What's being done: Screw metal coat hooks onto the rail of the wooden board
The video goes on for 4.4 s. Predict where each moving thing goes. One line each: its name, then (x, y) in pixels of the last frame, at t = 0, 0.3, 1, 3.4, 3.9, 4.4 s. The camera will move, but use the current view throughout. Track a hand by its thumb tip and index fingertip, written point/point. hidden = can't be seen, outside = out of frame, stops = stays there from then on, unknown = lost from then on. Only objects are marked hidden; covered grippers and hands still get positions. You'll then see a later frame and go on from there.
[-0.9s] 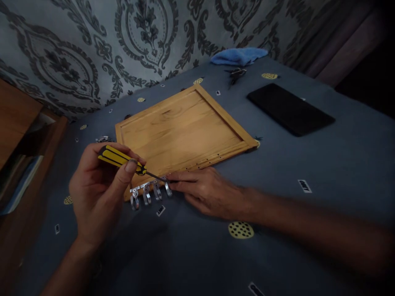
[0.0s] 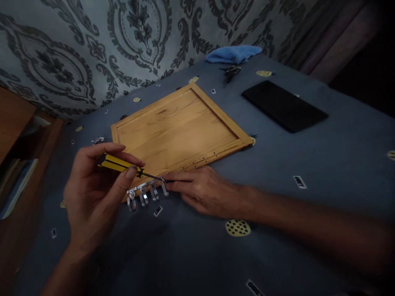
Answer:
yellow and black screwdriver: (128, 169) (130, 169) (133, 171) stops
left hand: (138, 167)/(122, 146) (131, 167)/(126, 143) (142, 172)/(138, 150) (141, 169)/(135, 153) (143, 172)/(136, 154) (142, 172)/(134, 148)

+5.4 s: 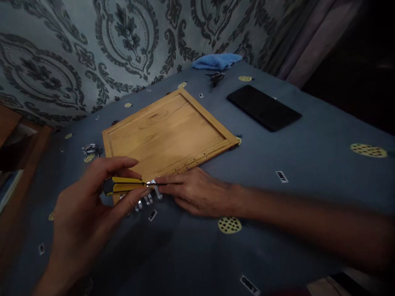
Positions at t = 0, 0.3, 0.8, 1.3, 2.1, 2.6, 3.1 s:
yellow and black screwdriver: (127, 184) (128, 182) (129, 182) (130, 182) (129, 185) (128, 179) (127, 173)

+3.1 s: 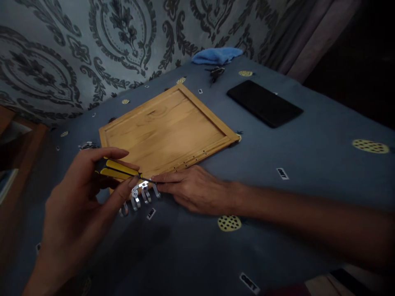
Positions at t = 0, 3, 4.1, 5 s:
left hand: (133, 174)/(123, 153) (129, 174)/(115, 145) unknown

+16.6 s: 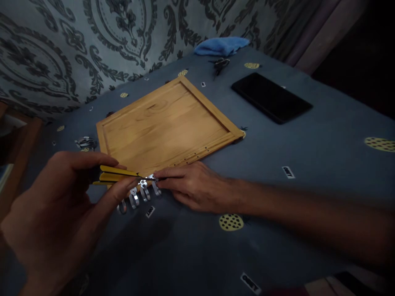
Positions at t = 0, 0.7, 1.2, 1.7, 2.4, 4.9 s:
yellow and black screwdriver: hidden (124, 172) (126, 162) (126, 164) (127, 162) hidden

